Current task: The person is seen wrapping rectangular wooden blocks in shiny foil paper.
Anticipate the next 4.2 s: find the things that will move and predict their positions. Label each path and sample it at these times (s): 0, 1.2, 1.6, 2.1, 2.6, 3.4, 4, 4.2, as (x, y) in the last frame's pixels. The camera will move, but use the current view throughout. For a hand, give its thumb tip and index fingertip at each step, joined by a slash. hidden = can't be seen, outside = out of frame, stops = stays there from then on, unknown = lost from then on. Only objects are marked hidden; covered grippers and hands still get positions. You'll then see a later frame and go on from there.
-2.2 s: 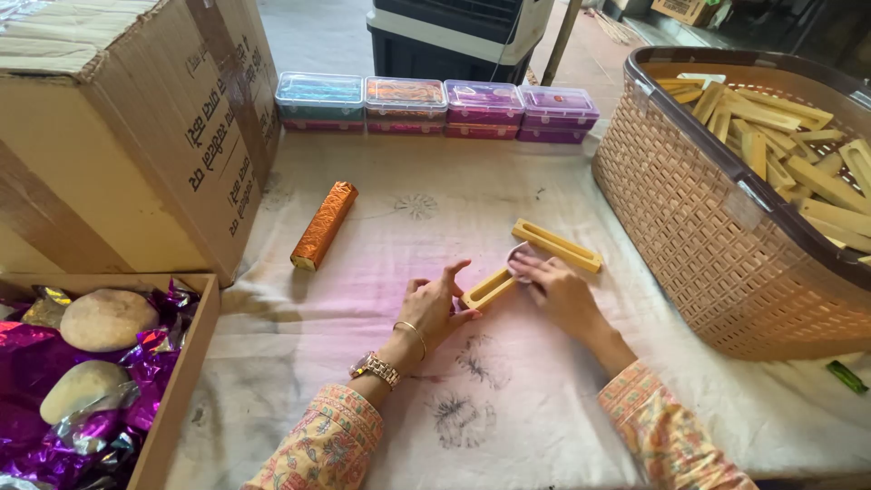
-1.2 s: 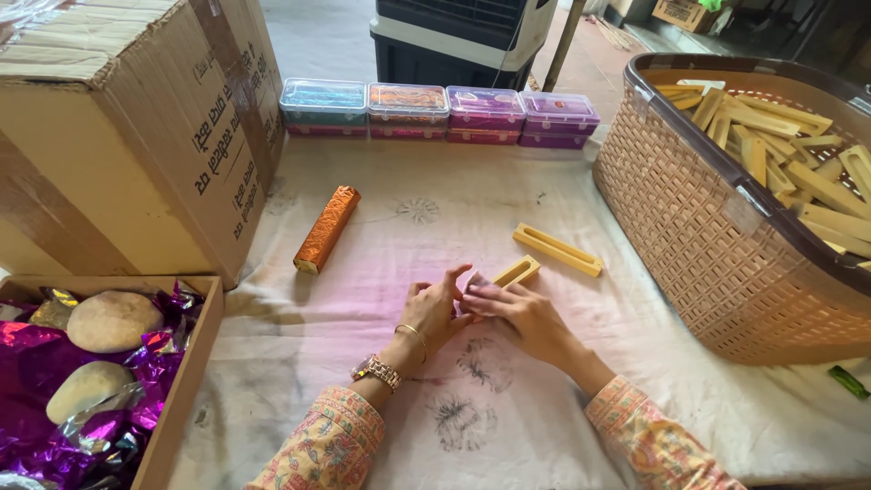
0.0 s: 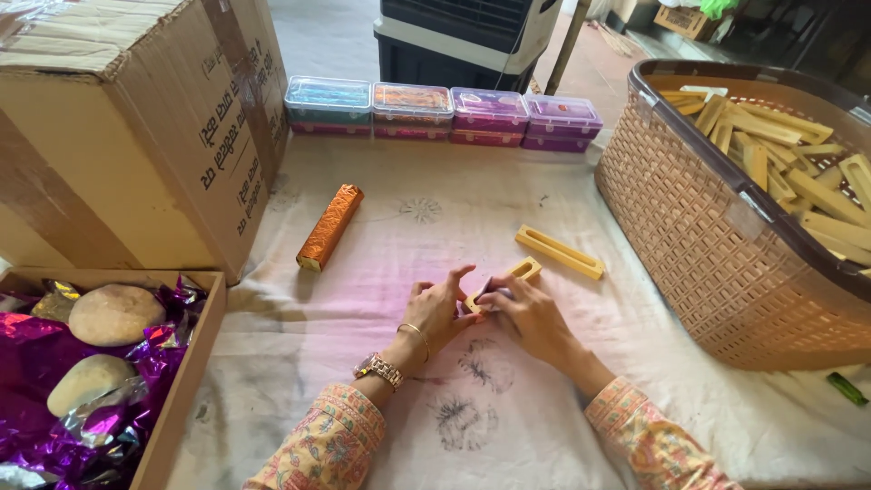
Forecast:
pale pink wiping cloth: (487, 294) (492, 296) (527, 264) (529, 262) (528, 269) (476, 292) (476, 293) (528, 261)
right hand: (495, 311)/(485, 301) (498, 315)/(486, 301) (532, 285)/(523, 270) (533, 285)/(521, 265) (528, 285)/(519, 279) (487, 320)/(467, 301) (493, 321)/(472, 298) (535, 282)/(519, 263)

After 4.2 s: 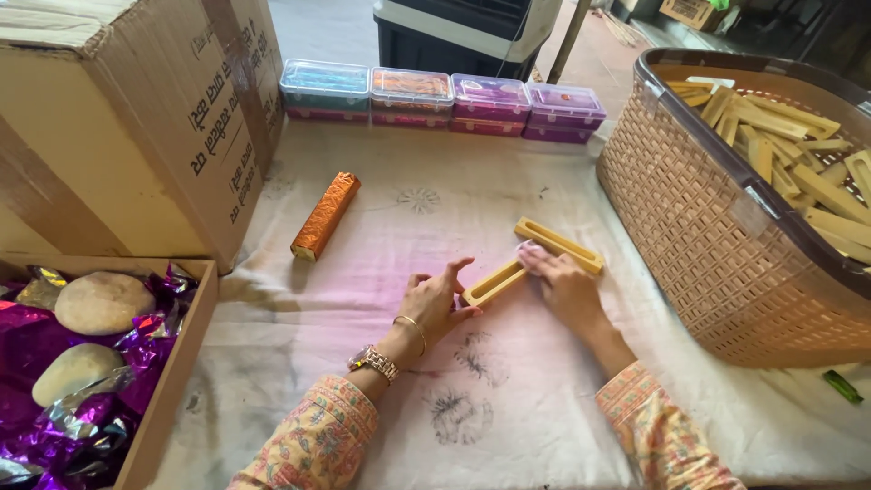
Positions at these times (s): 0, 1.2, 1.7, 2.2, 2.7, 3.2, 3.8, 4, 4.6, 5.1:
pale pink wiping cloth: (528, 253) (489, 290) (499, 289) (527, 266) (517, 258) (498, 270) (504, 278) (535, 261) (527, 253) (522, 255)
left hand: (481, 314)/(467, 258) (481, 313)/(468, 257) (482, 314)/(469, 258) (482, 314)/(469, 259) (482, 313)/(469, 257) (481, 313)/(469, 258) (483, 313)/(470, 257) (487, 310)/(474, 269) (476, 291)/(472, 284) (471, 301)/(469, 292)
right hand: (535, 274)/(519, 256) (501, 300)/(486, 290) (508, 297)/(492, 287) (536, 277)/(523, 268) (533, 282)/(509, 261) (513, 291)/(496, 277) (514, 295)/(501, 285) (541, 273)/(529, 263) (535, 275)/(520, 254) (530, 281)/(512, 264)

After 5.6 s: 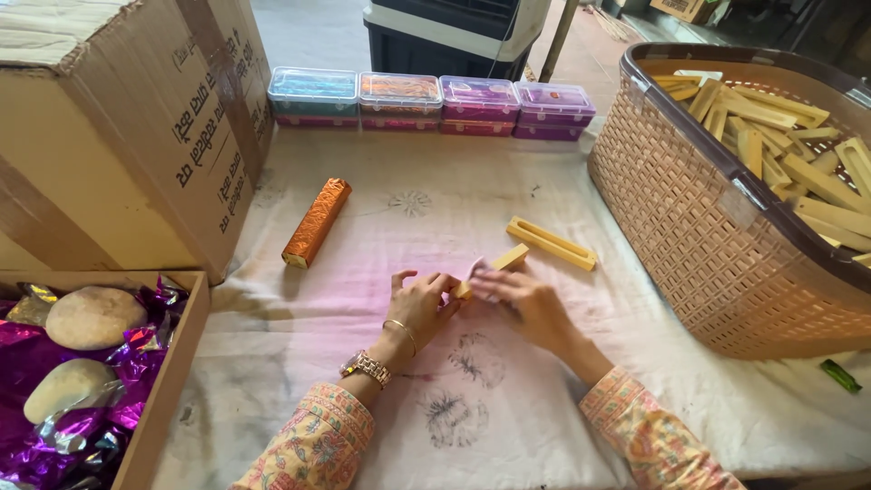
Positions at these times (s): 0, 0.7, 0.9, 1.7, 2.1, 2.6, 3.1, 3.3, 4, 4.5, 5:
pale pink wiping cloth: (480, 276) (509, 251) (503, 257) (470, 280) (519, 246) (481, 273) (465, 286) (508, 253) (469, 281) (471, 282) (517, 254)
left hand: (458, 300)/(455, 290) (457, 300)/(452, 291) (458, 299)/(457, 284) (460, 303)/(458, 261) (458, 304)/(459, 263) (458, 304)/(458, 261) (455, 302)/(457, 262) (458, 301)/(458, 261) (471, 316)/(451, 296) stops
right hand: (493, 300)/(472, 282) (513, 274)/(499, 260) (514, 280)/(493, 264) (484, 308)/(461, 287) (527, 267)/(512, 248) (496, 296)/(474, 278) (483, 314)/(458, 292) (520, 273)/(498, 258) (479, 313)/(466, 293) (479, 309)/(469, 294) (525, 280)/(510, 262)

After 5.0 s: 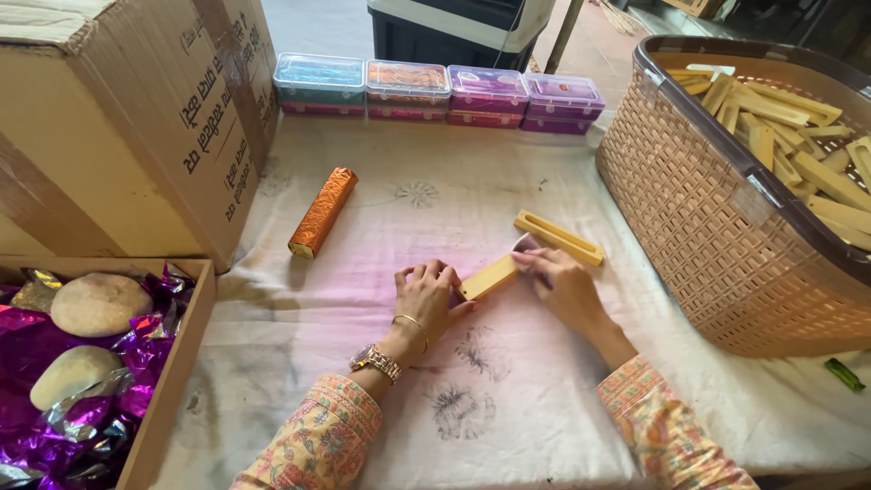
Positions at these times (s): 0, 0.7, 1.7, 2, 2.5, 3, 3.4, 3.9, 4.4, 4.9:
pale pink wiping cloth: (525, 248) (511, 258) (500, 262) (502, 264) (529, 246) (505, 257) (473, 280) (518, 250) (526, 244) (498, 254)
left hand: (477, 305)/(455, 284) (476, 307)/(453, 286) (473, 307)/(453, 285) (476, 306)/(454, 284) (475, 306)/(453, 285) (472, 307)/(453, 284) (474, 306)/(453, 283) (478, 304)/(453, 283) (478, 302)/(453, 282) (466, 286)/(458, 283)
right hand: (532, 274)/(518, 255) (517, 280)/(499, 266) (512, 288)/(492, 267) (504, 288)/(493, 274) (537, 273)/(523, 252) (513, 281)/(498, 264) (481, 306)/(463, 289) (528, 279)/(509, 260) (537, 270)/(520, 251) (507, 285)/(490, 262)

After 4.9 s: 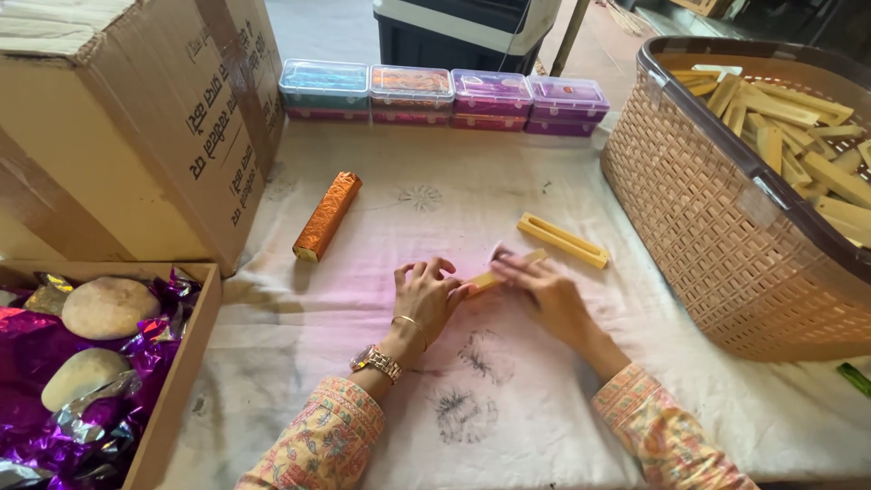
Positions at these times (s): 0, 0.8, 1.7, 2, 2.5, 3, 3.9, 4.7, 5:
slotted wooden block: (563, 240) (563, 240) (563, 240) (563, 240) (563, 240) (563, 240) (563, 240) (531, 237) (513, 272)
pale pink wiping cloth: (501, 257) (538, 245) (478, 278) (533, 247) (502, 259) (483, 278) (558, 245) (623, 241) (623, 241)
left hand: (469, 289)/(461, 286) (465, 293)/(461, 282) (461, 290)/(457, 281) (464, 293)/(459, 286) (465, 291)/(460, 255) (477, 307)/(457, 282) (459, 297)/(464, 271) (466, 279)/(454, 241) (466, 286)/(469, 256)
right hand: (510, 288)/(493, 266) (546, 270)/(533, 252) (488, 310)/(469, 288) (541, 272)/(527, 255) (511, 285)/(494, 268) (498, 297)/(483, 283) (566, 256)/(562, 250) (563, 246)/(558, 241) (549, 257)/(532, 258)

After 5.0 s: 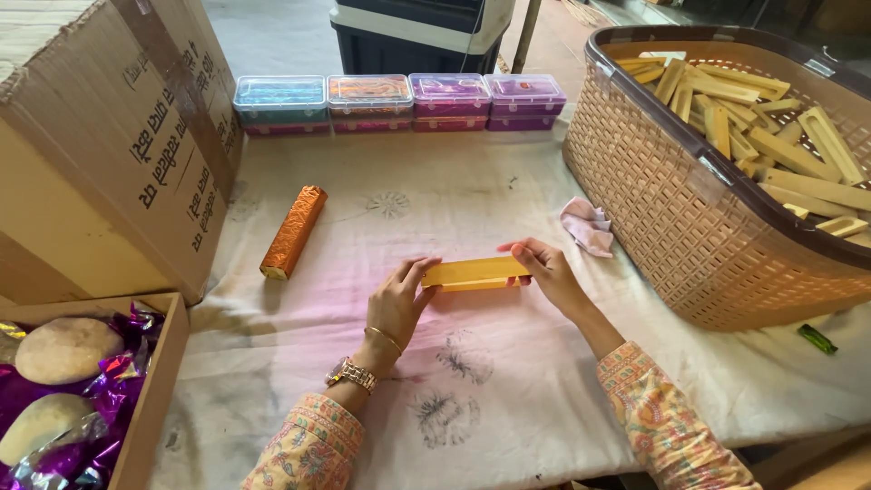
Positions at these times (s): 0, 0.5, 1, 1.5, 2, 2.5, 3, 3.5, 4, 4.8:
left hand: (436, 287)/(436, 258) (430, 284)/(414, 243) (427, 282)/(409, 256) (426, 281)/(412, 254) (433, 284)/(408, 241) (280, 370)/(275, 351) outside outside outside outside
right hand: (514, 251)/(500, 253) (500, 277)/(498, 253) (507, 287)/(502, 256) (512, 289)/(506, 259) (515, 278)/(509, 235) (520, 264)/(504, 254) (528, 259)/(515, 255) (527, 260)/(517, 256) (528, 260)/(519, 254) outside

